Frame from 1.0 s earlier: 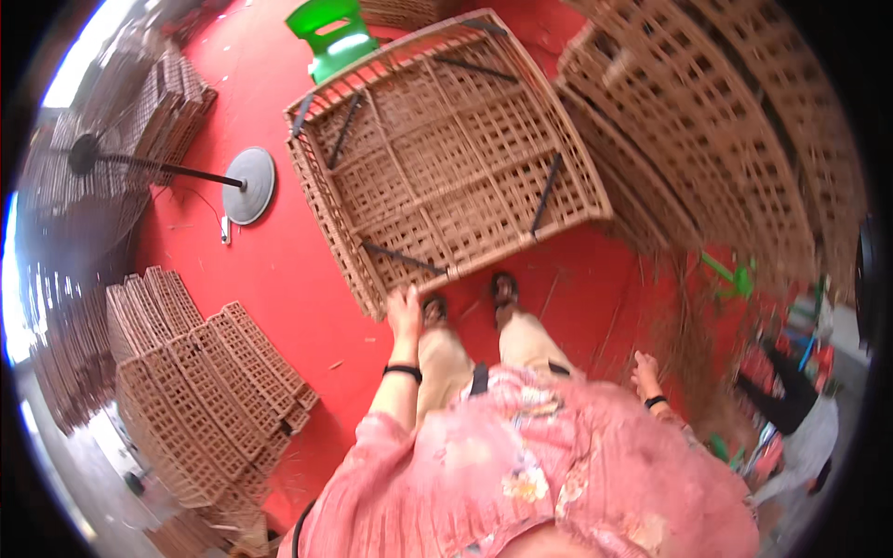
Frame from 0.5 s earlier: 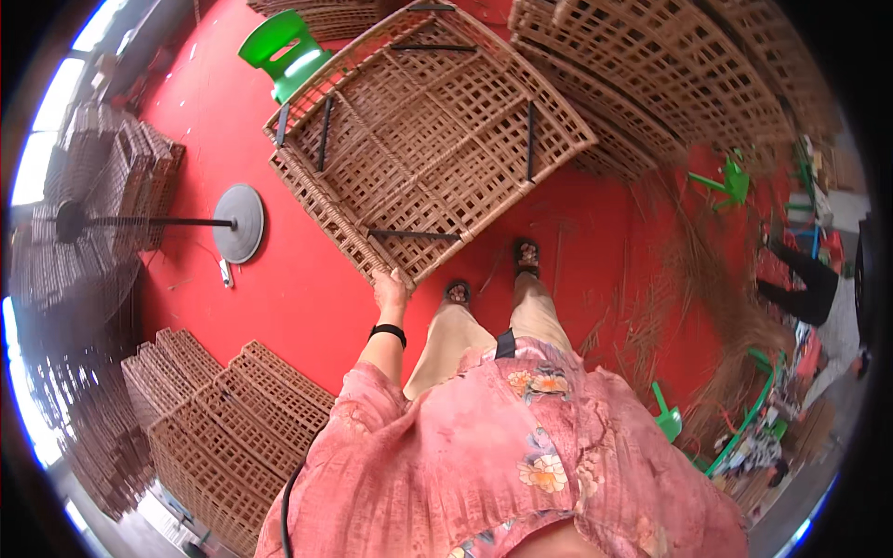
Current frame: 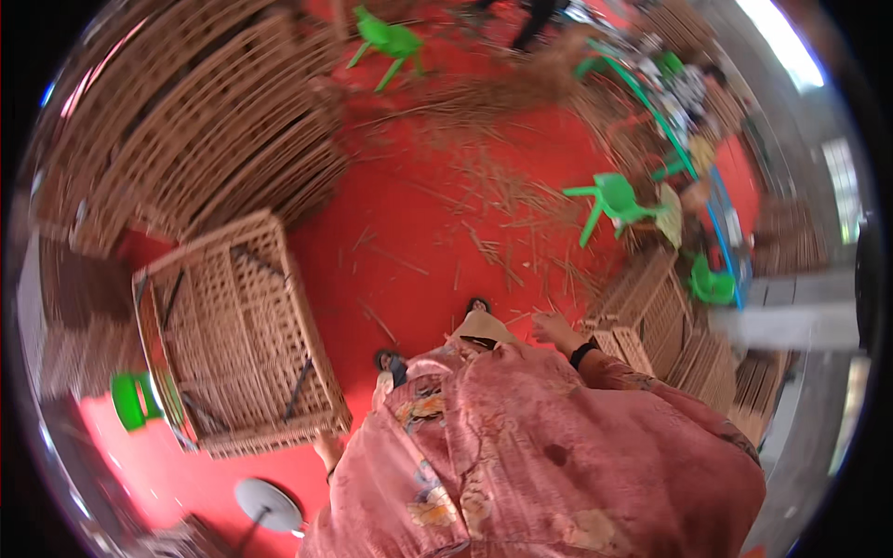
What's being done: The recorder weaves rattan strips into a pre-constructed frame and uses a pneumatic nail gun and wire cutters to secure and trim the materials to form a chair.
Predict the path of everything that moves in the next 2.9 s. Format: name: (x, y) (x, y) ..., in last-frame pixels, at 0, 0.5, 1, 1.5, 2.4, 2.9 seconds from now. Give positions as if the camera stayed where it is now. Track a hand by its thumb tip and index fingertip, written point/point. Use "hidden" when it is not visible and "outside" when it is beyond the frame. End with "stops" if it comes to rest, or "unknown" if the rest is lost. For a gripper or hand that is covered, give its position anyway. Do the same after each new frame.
left hand: (322, 428)/(326, 429) (369, 322)/(367, 328) (461, 229)/(454, 234) (513, 181)/(502, 186) (521, 239)/(510, 236) (553, 196)/(545, 200)
right hand: (532, 316)/(530, 320) (578, 367)/(575, 372) (593, 384)/(586, 386) (607, 352)/(599, 355) (635, 298)/(632, 305) (658, 334)/(655, 341)

